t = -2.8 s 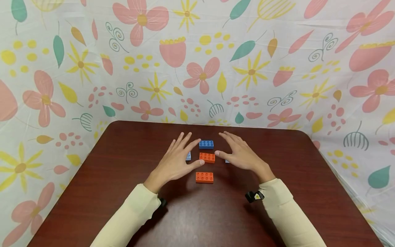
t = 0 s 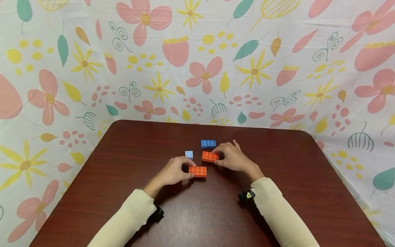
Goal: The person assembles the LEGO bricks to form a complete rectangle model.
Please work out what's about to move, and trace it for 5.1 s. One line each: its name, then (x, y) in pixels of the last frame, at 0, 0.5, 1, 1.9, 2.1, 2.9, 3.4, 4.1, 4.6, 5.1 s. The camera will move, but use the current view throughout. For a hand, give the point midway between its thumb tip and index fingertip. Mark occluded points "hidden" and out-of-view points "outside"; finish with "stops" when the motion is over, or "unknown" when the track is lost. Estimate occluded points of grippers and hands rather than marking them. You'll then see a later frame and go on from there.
orange 2x4 LEGO brick: (197, 172) (196, 169) (198, 173) (200, 182) stops
orange 2x4 LEGO brick: (210, 156) (220, 164) (223, 176) (219, 183) stops
left hand: (201, 171) (200, 170) (201, 173) (203, 183) stops
right hand: (220, 158) (230, 166) (232, 178) (227, 185) (226, 185) (224, 161) (217, 141) (217, 143) stops

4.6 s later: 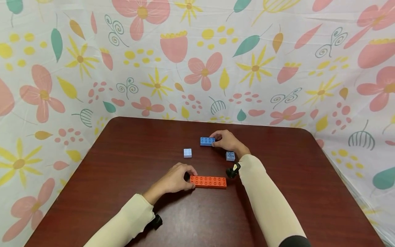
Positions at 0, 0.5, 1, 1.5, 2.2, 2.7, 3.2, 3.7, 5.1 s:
blue 2x4 LEGO brick: (207, 141) (209, 139) (212, 155) (209, 173) (209, 179) stops
right hand: (217, 141) (219, 140) (223, 155) (220, 174) (219, 180) (219, 180) (219, 181) (218, 181) (228, 166)

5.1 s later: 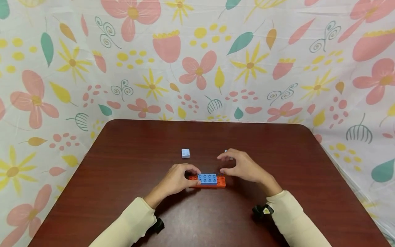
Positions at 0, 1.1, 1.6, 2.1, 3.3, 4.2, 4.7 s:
light blue 2x2 LEGO brick: (226, 152) (228, 154) (228, 154) (225, 160) (221, 178) stops
right hand: (226, 165) (236, 154) (236, 155) (232, 161) (228, 180) stops

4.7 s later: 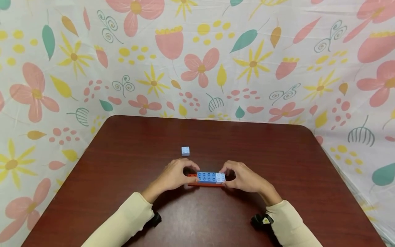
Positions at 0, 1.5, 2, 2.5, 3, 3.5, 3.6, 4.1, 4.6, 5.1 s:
light blue 2x2 LEGO brick: (185, 151) (185, 151) (186, 152) (187, 156) (190, 162) (191, 171) (191, 173) (192, 177) stops
left hand: (205, 175) (194, 151) (194, 152) (196, 156) (198, 163) (199, 173) (200, 174) (201, 178) stops

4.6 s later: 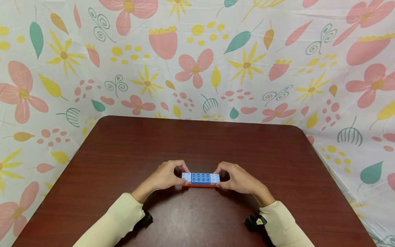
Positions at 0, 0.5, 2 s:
orange 2x4 LEGO brick: (192, 185) (192, 185) (195, 163)
orange 2x4 LEGO brick: (210, 185) (210, 185) (212, 163)
blue 2x4 LEGO brick: (201, 178) (200, 178) (204, 156)
light blue 2x2 LEGO brick: (215, 178) (215, 179) (216, 157)
light blue 2x2 LEGO brick: (186, 178) (186, 177) (191, 156)
left hand: (195, 179) (196, 180) (199, 155)
right hand: (222, 181) (222, 181) (224, 158)

